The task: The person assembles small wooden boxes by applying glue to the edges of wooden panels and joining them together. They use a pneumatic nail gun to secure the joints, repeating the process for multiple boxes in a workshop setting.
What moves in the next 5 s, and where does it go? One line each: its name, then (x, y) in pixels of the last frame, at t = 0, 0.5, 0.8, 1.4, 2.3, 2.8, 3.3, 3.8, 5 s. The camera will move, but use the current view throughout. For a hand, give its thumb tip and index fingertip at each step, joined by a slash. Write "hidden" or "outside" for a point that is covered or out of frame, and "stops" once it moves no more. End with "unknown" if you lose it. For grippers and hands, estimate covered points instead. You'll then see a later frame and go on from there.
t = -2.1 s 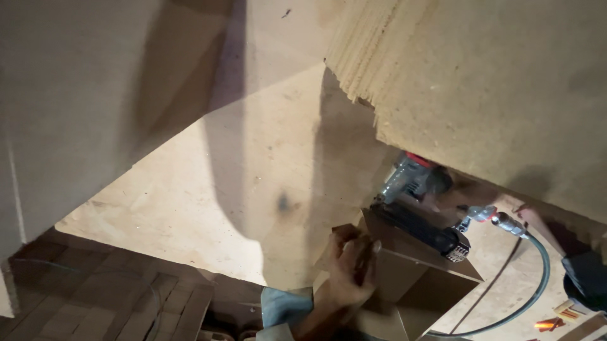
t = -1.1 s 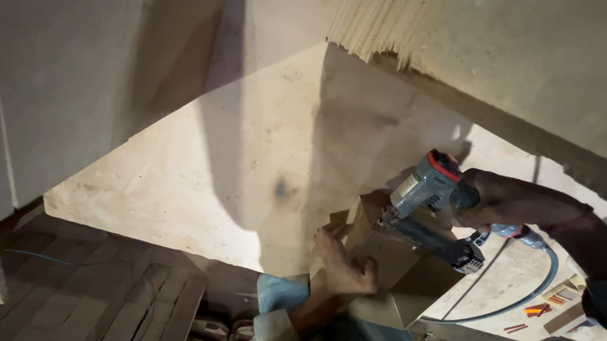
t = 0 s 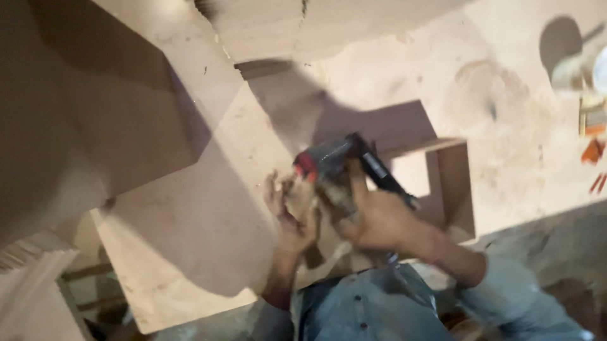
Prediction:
pneumatic nail gun: (343, 172) (324, 190) (326, 188) (328, 191) (332, 194) (344, 229) (417, 299) (363, 303) (342, 256)
small open wooden box: (417, 194) (417, 194) (417, 194) (417, 194) (417, 194) (417, 194) (398, 175) (401, 177) (382, 169)
left hand: (314, 201)/(281, 184) (302, 179)/(314, 157) (295, 180)/(316, 160) (294, 183)/(313, 168) (302, 194)/(313, 176) (316, 229)/(318, 205) (341, 234)/(347, 229) (344, 223)/(368, 230) (347, 210)/(362, 217)
right hand: (345, 220)/(363, 160) (296, 223)/(330, 177) (303, 223)/(334, 178) (307, 232)/(336, 188) (311, 239)/(339, 195) (332, 284)/(368, 231) (404, 326)/(447, 310) (357, 311)/(357, 301) (331, 262)/(335, 253)

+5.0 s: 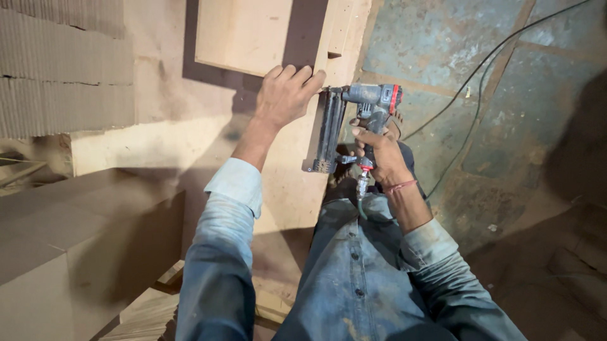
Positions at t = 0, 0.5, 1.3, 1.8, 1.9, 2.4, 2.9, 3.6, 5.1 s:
pneumatic nail gun: (358, 116) (359, 115) (364, 115) (365, 112) (365, 113) (367, 114) (339, 128) (346, 125) (347, 124)
left hand: (307, 86)/(320, 73) (309, 87)/(321, 51) (301, 85)/(320, 58) (302, 81)/(323, 56) (302, 81)/(323, 57) (306, 84)/(324, 57) (291, 110)/(301, 92) (326, 111)/(310, 102) (323, 115)/(307, 108)
right hand: (354, 130)/(353, 120) (352, 134)/(353, 123) (357, 139)/(357, 125) (359, 138)/(359, 123) (359, 138)/(359, 124) (362, 139)/(362, 125) (340, 160)/(351, 114) (330, 168)/(341, 122) (327, 171)/(337, 131)

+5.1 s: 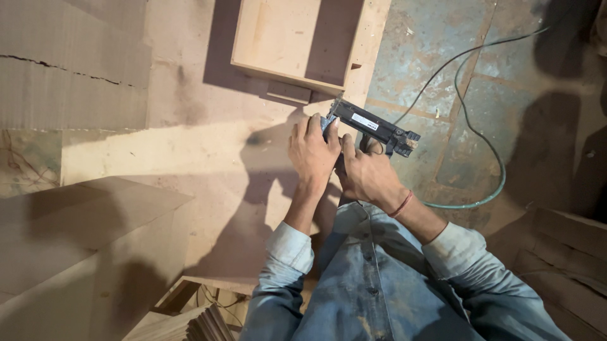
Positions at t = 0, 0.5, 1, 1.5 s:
pneumatic nail gun: (358, 131) (365, 141) outside outside
small open wooden box: (299, 42) (299, 42) (304, 30) (310, 39)
left hand: (336, 123)/(320, 116) (336, 127)/(322, 118) (323, 90)/(307, 103) (312, 103)/(299, 107)
right hand: (338, 176)/(349, 137) (345, 180)/(357, 140) outside outside

